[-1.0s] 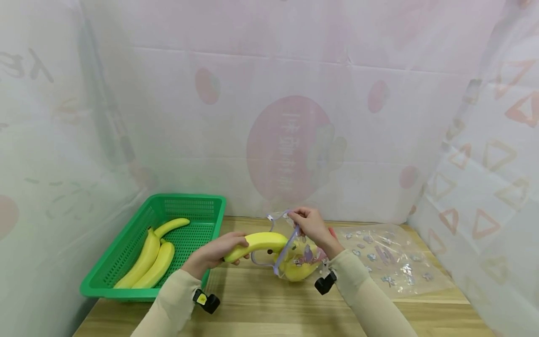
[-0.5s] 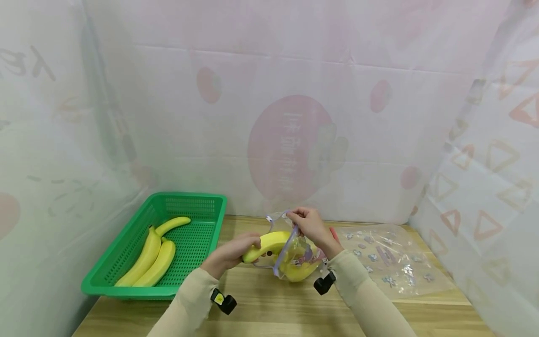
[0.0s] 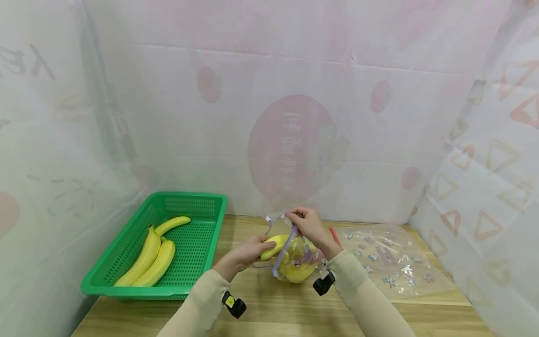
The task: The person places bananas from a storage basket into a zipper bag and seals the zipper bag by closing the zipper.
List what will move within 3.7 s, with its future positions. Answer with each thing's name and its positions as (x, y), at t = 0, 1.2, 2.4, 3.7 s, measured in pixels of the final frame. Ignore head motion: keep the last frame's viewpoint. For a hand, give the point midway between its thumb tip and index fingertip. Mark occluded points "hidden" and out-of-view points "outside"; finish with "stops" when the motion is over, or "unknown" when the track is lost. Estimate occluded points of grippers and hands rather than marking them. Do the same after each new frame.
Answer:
left hand: (270, 244) (271, 242) (268, 255) unknown
right hand: (278, 215) (280, 213) (285, 206) unknown

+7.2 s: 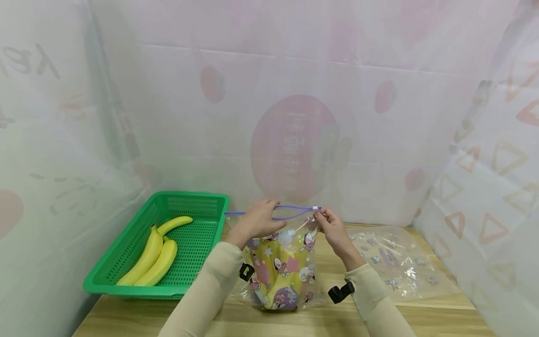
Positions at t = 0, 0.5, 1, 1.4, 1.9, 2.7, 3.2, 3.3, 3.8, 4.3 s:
left hand: (276, 211) (284, 213) (296, 211) (301, 213) (299, 213) (290, 214) (280, 216) (278, 216) (269, 216) unknown

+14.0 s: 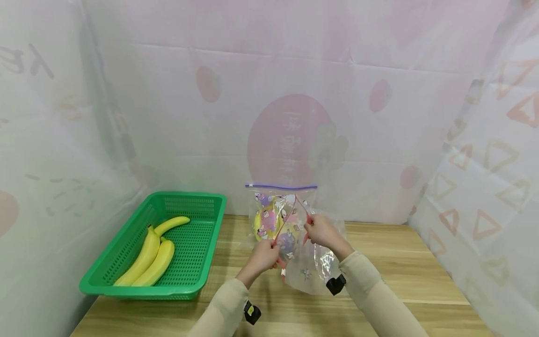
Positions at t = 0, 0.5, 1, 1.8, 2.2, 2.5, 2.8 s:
left hand: (272, 250) (266, 250) (261, 247) (262, 250) (263, 247) (268, 237) unknown
right hand: (298, 227) (306, 223) (307, 221) (305, 215) (301, 218) (296, 221) unknown

